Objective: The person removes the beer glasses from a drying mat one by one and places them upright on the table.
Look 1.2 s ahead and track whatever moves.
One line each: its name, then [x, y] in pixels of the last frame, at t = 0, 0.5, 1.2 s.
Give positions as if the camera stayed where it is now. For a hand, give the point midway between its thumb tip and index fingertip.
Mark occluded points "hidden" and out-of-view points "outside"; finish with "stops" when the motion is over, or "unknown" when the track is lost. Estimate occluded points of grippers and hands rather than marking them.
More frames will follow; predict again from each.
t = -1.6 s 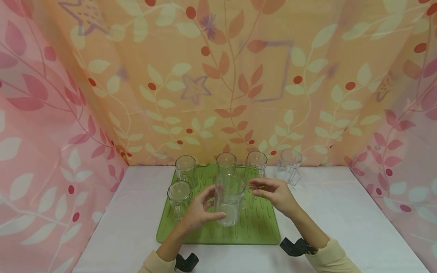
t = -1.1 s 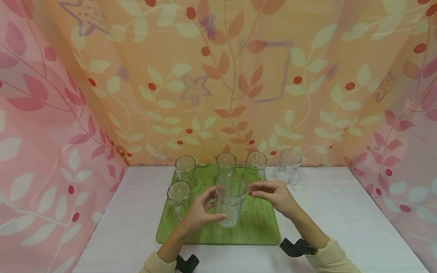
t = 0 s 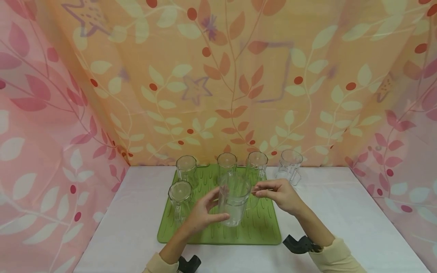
clear glass beer mug: [235, 199] [241, 190] [263, 163]
left hand: [226, 201] [222, 201] [193, 192]
right hand: [254, 193] [263, 185] [284, 166]

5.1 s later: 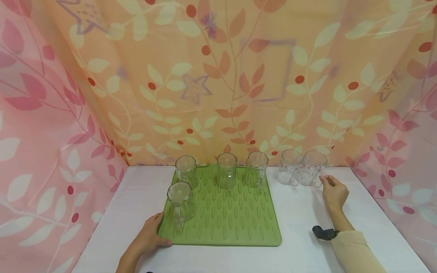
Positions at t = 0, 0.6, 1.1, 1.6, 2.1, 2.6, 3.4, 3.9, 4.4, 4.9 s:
right hand: [325, 177] [315, 184] [270, 193] [240, 200] [212, 210] [191, 222] [174, 228] [172, 226] [182, 224] [194, 216]

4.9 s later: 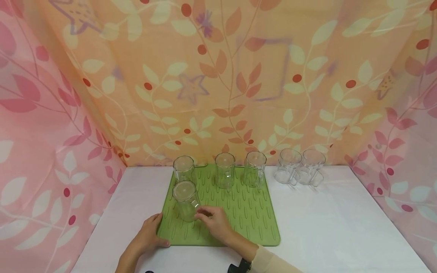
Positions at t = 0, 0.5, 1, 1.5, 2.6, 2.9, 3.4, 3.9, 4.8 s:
clear glass beer mug: [186, 201] [190, 199] [191, 199] [195, 199] [217, 190] [226, 186] [239, 184] [244, 185] [247, 186]
right hand: [192, 216] [201, 209] [205, 204] [209, 203] [234, 192] [244, 190] [257, 189] [262, 189] [266, 191]

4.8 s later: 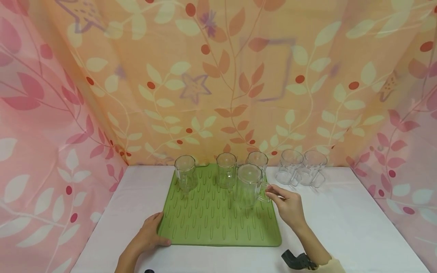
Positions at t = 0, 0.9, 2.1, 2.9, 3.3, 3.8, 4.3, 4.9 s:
clear glass beer mug: [248, 186] [248, 183] [238, 181] [233, 189] [230, 191] stops
left hand: [165, 230] [165, 227] [197, 193] [214, 178] [221, 182] [224, 184] stops
right hand: [267, 191] [267, 189] [259, 192] [251, 200] [249, 203] stops

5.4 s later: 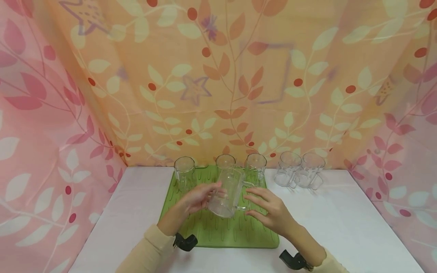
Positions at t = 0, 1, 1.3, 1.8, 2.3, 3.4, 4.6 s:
clear glass beer mug: [226, 193] [229, 201] [230, 204] [232, 203] [234, 203] [237, 204] [248, 193]
left hand: [223, 189] [225, 199] [226, 202] [226, 204] [227, 204] [231, 206] [226, 206]
right hand: [243, 207] [253, 194] [254, 195] [254, 197] [255, 198] [258, 202] [271, 192]

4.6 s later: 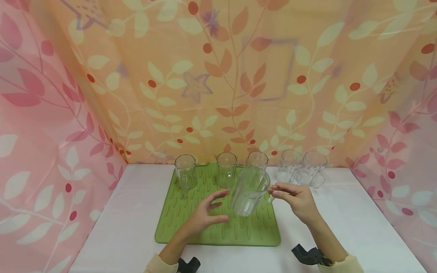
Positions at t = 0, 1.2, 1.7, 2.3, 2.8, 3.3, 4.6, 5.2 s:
clear glass beer mug: [250, 192] [297, 156] [318, 144] [340, 141] [349, 146] [350, 156] [334, 171] [333, 171]
left hand: [227, 204] [190, 207] [175, 210] [169, 217] [167, 221] [167, 224] [166, 229] [165, 229]
right hand: [273, 192] [321, 161] [341, 152] [362, 149] [370, 153] [368, 164] [350, 179] [347, 180]

